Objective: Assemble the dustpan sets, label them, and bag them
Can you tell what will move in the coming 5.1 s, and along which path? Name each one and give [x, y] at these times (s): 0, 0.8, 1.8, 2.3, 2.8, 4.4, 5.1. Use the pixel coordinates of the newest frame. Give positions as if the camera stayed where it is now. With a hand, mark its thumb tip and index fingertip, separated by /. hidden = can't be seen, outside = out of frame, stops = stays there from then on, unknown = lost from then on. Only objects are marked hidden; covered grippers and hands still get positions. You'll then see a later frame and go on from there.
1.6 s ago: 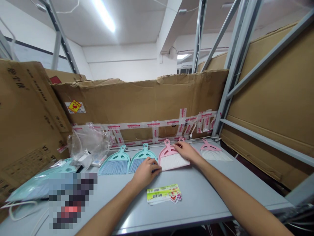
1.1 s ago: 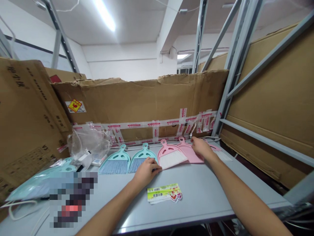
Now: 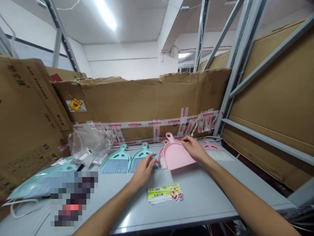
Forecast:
pink dustpan: [177, 154] [158, 153] [157, 152] [157, 152] [157, 153] [160, 156] [160, 156]
pink brush with white bristles: [216, 151] [210, 151] [184, 141] [190, 135] [194, 139] [193, 144] [189, 142]
left hand: [156, 158]/[159, 156] [148, 153]/[148, 151] [147, 153]/[145, 149] [147, 152]/[145, 149] [147, 153]/[145, 149] [150, 155]/[148, 151] [150, 155]/[148, 151]
right hand: [182, 142]/[182, 143] [201, 142]/[204, 143] [188, 145]/[181, 142] [192, 138]/[189, 132] [195, 140]/[194, 140] [191, 146]/[195, 149] [189, 148]/[190, 149]

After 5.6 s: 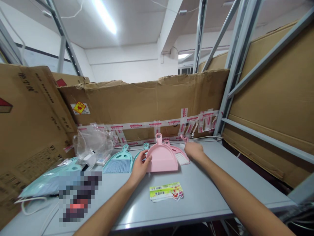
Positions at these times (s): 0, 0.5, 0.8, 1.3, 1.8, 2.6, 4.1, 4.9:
pink dustpan: [162, 157] [161, 156] [159, 155] [156, 158] [153, 152] [152, 149] [157, 158] [155, 158]
pink brush with white bristles: [185, 140] [185, 140] [190, 138] [174, 147] [163, 155] [157, 155] [158, 164] [156, 163]
left hand: [152, 155]/[150, 151] [152, 155]/[150, 151] [149, 154]/[149, 151] [151, 156]/[149, 152] [146, 152]/[149, 150] [150, 153]/[151, 148] [156, 157]/[158, 155] [155, 155]/[155, 163]
right hand: [186, 148]/[187, 148] [187, 146]/[188, 147] [191, 137]/[195, 145] [178, 142]/[175, 141] [168, 158]/[166, 146] [183, 137]/[183, 141] [160, 158]/[160, 156] [159, 157]/[159, 156]

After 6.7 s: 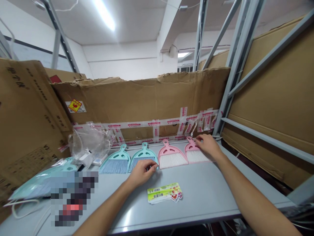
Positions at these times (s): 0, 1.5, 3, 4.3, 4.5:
yellow-green product label: [164, 191] [167, 167] [172, 171] [172, 168] [172, 167]
left hand: [157, 165]/[158, 169] [159, 165]/[163, 168] [167, 179]/[168, 171] [164, 173]/[166, 172] [162, 172]/[166, 171]
right hand: [193, 140]/[194, 141] [161, 161]/[168, 159] [179, 165]/[178, 168] [182, 168]/[178, 168] [182, 169]/[178, 167]

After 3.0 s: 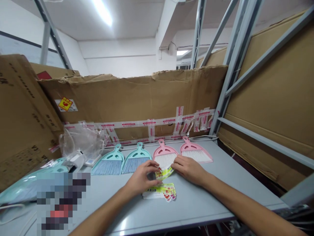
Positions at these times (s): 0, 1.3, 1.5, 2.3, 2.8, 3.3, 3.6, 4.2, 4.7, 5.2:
yellow-green product label: [165, 173] [166, 170] [166, 170] [167, 167] [167, 164] stops
yellow-green product label: [160, 191] [160, 191] [160, 191] [160, 191] [160, 191] [160, 191] [160, 191] [162, 185] [160, 178] [158, 179]
left hand: [161, 181]/[162, 173] [158, 175]/[160, 173] [156, 173]/[160, 173] [157, 171]/[161, 172] [156, 170]/[160, 170] [155, 167]/[157, 160] [156, 169]/[157, 161] [162, 182]/[165, 180] [162, 175]/[166, 170] [159, 171]/[157, 156]
right hand: [174, 167]/[173, 169] [177, 169]/[173, 170] [176, 170]/[172, 169] [180, 167]/[176, 169] [178, 167]/[175, 166] [174, 172]/[170, 166] [173, 175]/[170, 169] [169, 191]/[166, 186] [171, 169]/[168, 171] [168, 169]/[164, 158]

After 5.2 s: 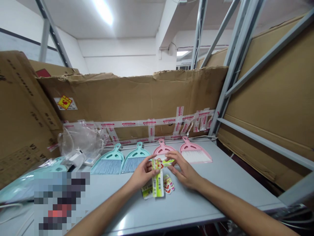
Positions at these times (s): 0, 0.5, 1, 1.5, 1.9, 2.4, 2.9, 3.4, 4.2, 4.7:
yellow-green product label: [158, 178] [137, 162] [134, 177] [133, 175] [134, 174] [134, 174] [133, 174] [135, 171] [134, 167] [135, 168]
left hand: [159, 171]/[157, 156] [128, 159]/[125, 150] [127, 174]/[125, 161] [127, 174]/[126, 165] [126, 172]/[126, 164] [126, 171]/[126, 163] [125, 171]/[126, 163] [127, 171]/[126, 163] [126, 171]/[124, 161] [124, 171]/[121, 163]
right hand: [168, 168]/[164, 158] [144, 164]/[141, 154] [148, 180]/[142, 178] [146, 172]/[145, 174] [147, 173]/[145, 175] [146, 172]/[144, 173] [147, 172]/[144, 173] [150, 172]/[146, 171] [146, 171]/[143, 164] [149, 180]/[148, 172]

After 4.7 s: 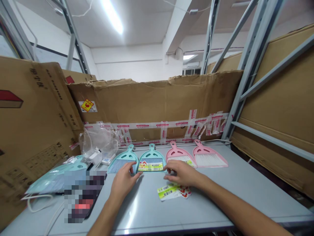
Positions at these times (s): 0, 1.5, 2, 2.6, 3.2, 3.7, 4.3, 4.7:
yellow-green product label: [173, 191] [164, 154] [124, 179] [114, 178] [117, 174] [117, 173] [120, 168] [120, 167]
left hand: [140, 170]/[136, 163] [156, 157]/[154, 161] [117, 177]/[117, 176] [107, 174]/[108, 167] [109, 170]/[110, 163] [109, 170]/[110, 164] [111, 167]/[111, 161] [133, 182]/[131, 168]
right hand: [165, 180]/[164, 172] [172, 152]/[173, 152] [140, 187]/[138, 187] [124, 184]/[122, 185] [124, 177]/[126, 179] [124, 177]/[126, 179] [129, 170]/[127, 170] [145, 165]/[145, 169]

